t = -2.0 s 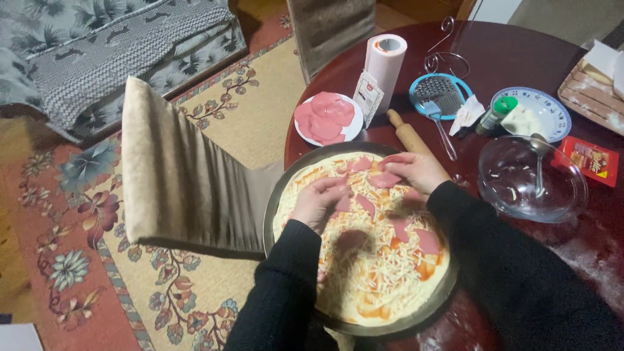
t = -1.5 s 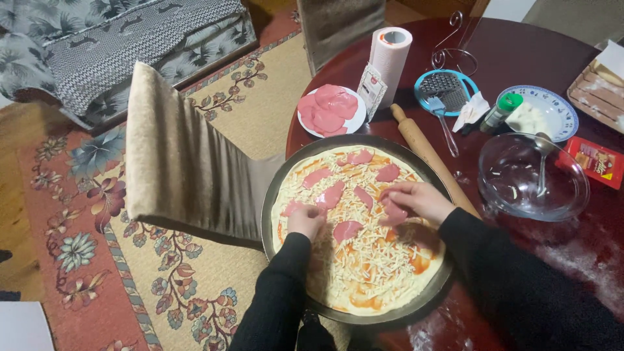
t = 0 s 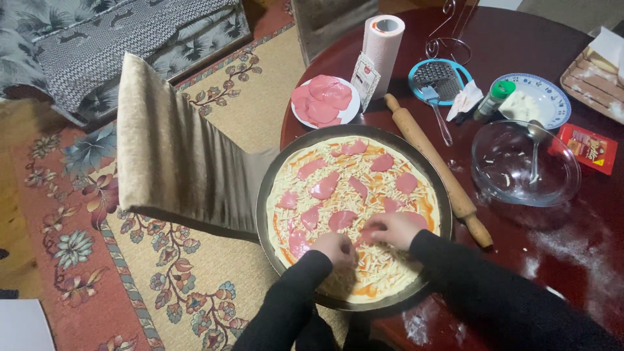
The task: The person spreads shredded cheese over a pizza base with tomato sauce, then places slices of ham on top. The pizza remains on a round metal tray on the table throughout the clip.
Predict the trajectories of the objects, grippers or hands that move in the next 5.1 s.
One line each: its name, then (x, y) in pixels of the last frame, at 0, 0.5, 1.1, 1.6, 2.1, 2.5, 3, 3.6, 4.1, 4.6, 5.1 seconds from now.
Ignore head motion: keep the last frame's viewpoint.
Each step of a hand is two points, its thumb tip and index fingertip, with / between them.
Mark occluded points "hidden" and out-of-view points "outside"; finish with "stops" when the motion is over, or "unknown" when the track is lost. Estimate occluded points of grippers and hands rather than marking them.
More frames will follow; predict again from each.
large pink ham slice: hidden hidden hidden (342, 101) (340, 98) (312, 107) (335, 169) (411, 183) (379, 253) hidden hidden
small torn ham piece: hidden hidden hidden hidden hidden hidden hidden (293, 183) (310, 209) (391, 255) (418, 226)
left hand: (353, 260)/(352, 257) (349, 262)/(352, 253) (319, 180)/(321, 178) (309, 148)/(310, 148) (305, 140)/(308, 141) (315, 121)/(306, 106) (340, 154)/(339, 152) (286, 162)/(285, 165) (312, 188)/(312, 190) (395, 267)/(394, 254) (364, 250)/(362, 249)
right hand: (371, 240)/(365, 229) (382, 195)/(376, 201) (336, 131)/(339, 131) (340, 105)/(346, 101) (348, 94)/(347, 90) (318, 117)/(307, 101) (339, 164)/(337, 165) (424, 173)/(419, 169) (388, 252)/(382, 242) (395, 249)/(388, 244) (425, 223)/(420, 215)

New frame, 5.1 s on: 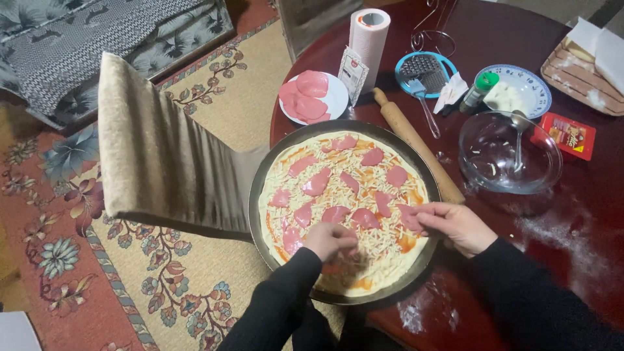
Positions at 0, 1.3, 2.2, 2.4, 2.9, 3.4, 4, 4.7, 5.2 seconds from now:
small torn ham piece: (409, 218) (370, 248) stops
round pink ham slice: (312, 84) (312, 84) (312, 84) (312, 84) (312, 84) (312, 84) (312, 85) (307, 89) (323, 138)
left hand: (358, 244)/(356, 244) (361, 249)/(353, 245) (351, 266)/(353, 269) (359, 290)/(356, 281) (333, 239)/(339, 236) (295, 172)/(302, 174) (300, 131)/(305, 130) (285, 130)/(290, 126) (327, 128)/(326, 123)
right hand: (417, 215)/(412, 208) (378, 250)/(375, 240) (376, 268)/(372, 256) (380, 271)/(381, 266) (356, 203)/(357, 206) (326, 105)/(325, 102) (317, 83)/(320, 82) (312, 85)/(313, 82) (328, 120)/(321, 112)

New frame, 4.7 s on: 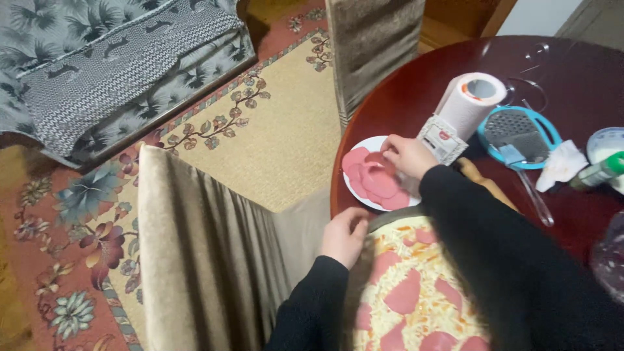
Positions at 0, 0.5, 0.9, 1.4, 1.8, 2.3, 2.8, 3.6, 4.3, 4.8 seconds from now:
round pink ham slice: (382, 162) (453, 275) (509, 338) outside outside outside outside (420, 240) (428, 257) (428, 257)
torn ham half: hidden hidden (416, 258) (371, 319) outside outside outside outside stops
small rounded ham piece: hidden hidden hidden hidden hidden hidden hidden (383, 322) (378, 243) (380, 234)
left hand: (364, 221)/(368, 214) (442, 245)/(435, 231) (482, 290)/(479, 275) outside outside outside outside (379, 324)/(382, 314) (377, 239)/(377, 232) (372, 241)/(370, 238)
right hand: (385, 154)/(385, 149) (453, 242)/(439, 228) (502, 312)/(487, 298) (527, 333)/(517, 324) outside outside outside (421, 239)/(416, 225) (437, 245)/(431, 237) (423, 227)/(417, 224)

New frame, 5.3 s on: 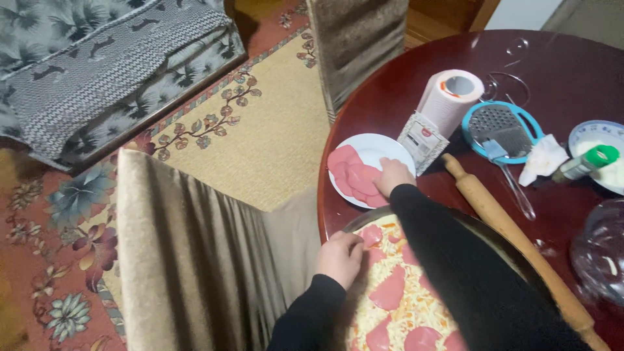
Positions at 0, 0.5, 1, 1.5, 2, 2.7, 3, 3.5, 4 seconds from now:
oval pink ham slice: (365, 178) (361, 174) (392, 236) (482, 293) (556, 300) outside outside outside hidden
curved torn ham piece: hidden hidden hidden hidden (437, 304) (442, 263) (468, 278) (458, 282) (458, 282)
left hand: (359, 245)/(362, 244) (351, 241)/(355, 240) (386, 235)/(383, 229) (459, 272)/(449, 260) (433, 290)/(425, 279) (445, 273)/(448, 259) (485, 289)/(473, 269) outside/(537, 349) (416, 300)/(410, 295)
right hand: (374, 180)/(383, 167) (368, 167)/(370, 166) (388, 238)/(389, 225) (492, 267)/(478, 254) (568, 277)/(554, 272) (601, 347)/(589, 346) outside/(584, 348) (553, 333)/(535, 316) (527, 290)/(517, 277)

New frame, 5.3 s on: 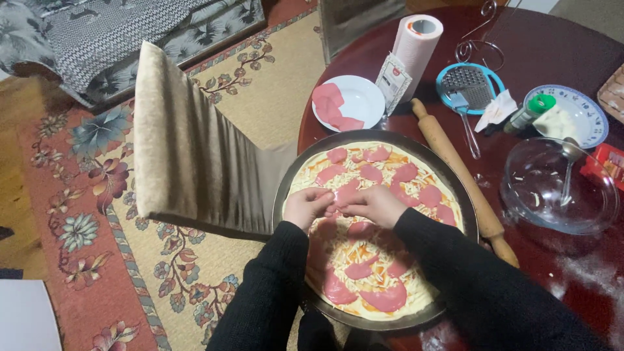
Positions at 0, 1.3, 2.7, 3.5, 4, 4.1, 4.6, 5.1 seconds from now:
pink ham slice: (348, 124) (348, 124) (363, 116) (420, 201) (435, 243) (447, 252) (420, 240) (388, 260)
torn pink ham piece: hidden hidden hidden hidden hidden (382, 210) (326, 203) (352, 245)
left hand: (334, 196)/(331, 192) (311, 190)/(311, 189) (215, 87)/(191, 50) (419, 204)/(414, 202) (408, 213)/(403, 209) (395, 203)/(389, 198) (341, 197)/(338, 192) (357, 250)/(359, 240)
right hand: (341, 212)/(338, 208) (361, 215)/(361, 209) (375, 107)/(372, 108) (412, 213)/(413, 196) (448, 237)/(450, 227) (458, 241)/(461, 230) (423, 228)/(425, 222) (394, 245)/(394, 237)

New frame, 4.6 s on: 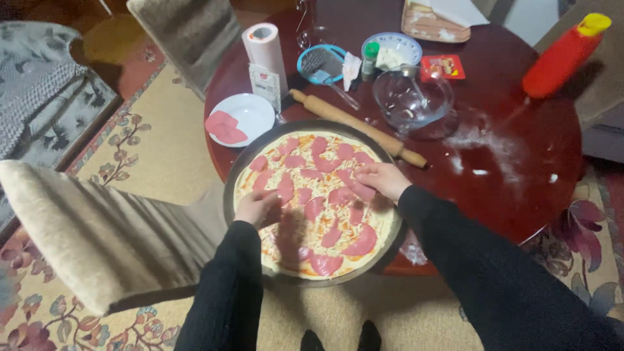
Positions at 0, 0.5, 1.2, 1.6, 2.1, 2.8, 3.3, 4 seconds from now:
pink ham slice: (359, 186) (345, 215) (333, 217) (338, 214) (358, 206) (379, 209) (343, 230) (347, 230)
torn pink ham piece: (273, 207) (316, 228) (313, 230) stops
left hand: (283, 194)/(278, 193) (322, 230)/(319, 222) (336, 229)/(334, 225) (324, 220)/(322, 219) (271, 198)/(270, 192) (274, 195)/(276, 187) (299, 199)/(301, 196) (294, 189)/(290, 195)
right hand: (356, 176)/(355, 172) (344, 201)/(340, 196) (327, 216)/(323, 201) (341, 209)/(342, 196) (369, 198)/(367, 191) (385, 207)/(382, 199) (354, 224)/(351, 215) (361, 221)/(357, 222)

